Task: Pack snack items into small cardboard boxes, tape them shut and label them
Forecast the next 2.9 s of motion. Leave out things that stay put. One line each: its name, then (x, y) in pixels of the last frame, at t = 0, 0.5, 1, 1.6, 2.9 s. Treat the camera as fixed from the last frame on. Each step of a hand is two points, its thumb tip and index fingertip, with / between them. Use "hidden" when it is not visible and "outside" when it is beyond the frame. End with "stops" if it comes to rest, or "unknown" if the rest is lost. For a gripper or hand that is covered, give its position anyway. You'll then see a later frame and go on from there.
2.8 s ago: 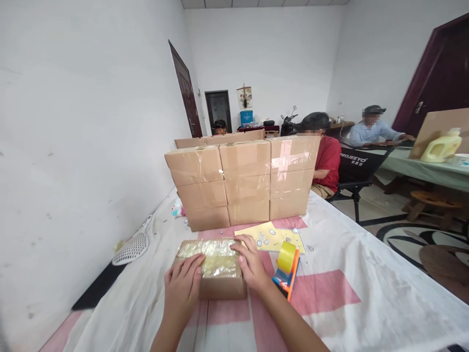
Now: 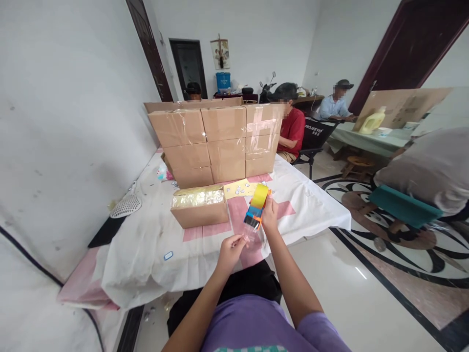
strip of clear tape: (248, 238) hidden hidden (192, 219) (191, 198)
left hand: (247, 236)/(248, 247) (211, 272)/(213, 277) (162, 246)/(163, 239) (188, 229)/(189, 223) (188, 214)/(186, 205)

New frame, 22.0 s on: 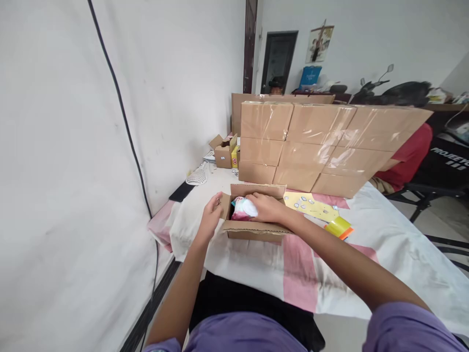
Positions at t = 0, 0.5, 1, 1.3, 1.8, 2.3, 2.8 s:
small cardboard box with notched flaps: (254, 215) (255, 215) (259, 210) (260, 206) (260, 204) (261, 203) (262, 213)
pink and white wipes pack: (244, 208) (254, 217) (254, 217) hidden hidden hidden hidden
left hand: (222, 209)/(222, 194) (220, 209)/(211, 196) (232, 217)/(234, 207) (233, 211)/(235, 198) (252, 220)/(263, 207) (254, 219)/(264, 207) (261, 223)/(263, 206)
right hand: (249, 222)/(243, 199) (292, 198)/(286, 193) (290, 210)/(288, 195) (290, 209)/(283, 201) (290, 211)/(279, 207) (291, 209)/(278, 207) (371, 217)/(369, 213)

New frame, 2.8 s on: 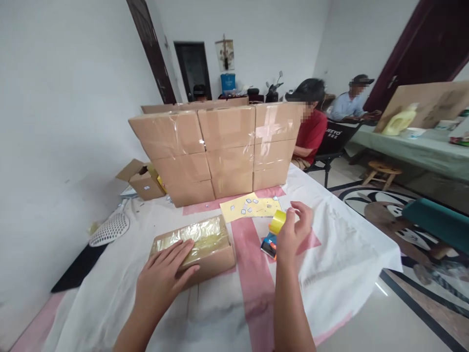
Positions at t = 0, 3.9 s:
orange and blue tape dispenser: (275, 233) (285, 239)
left hand: (197, 265)/(194, 240) (191, 290)/(189, 287)
right hand: (292, 209)/(290, 204) (281, 213)/(277, 222)

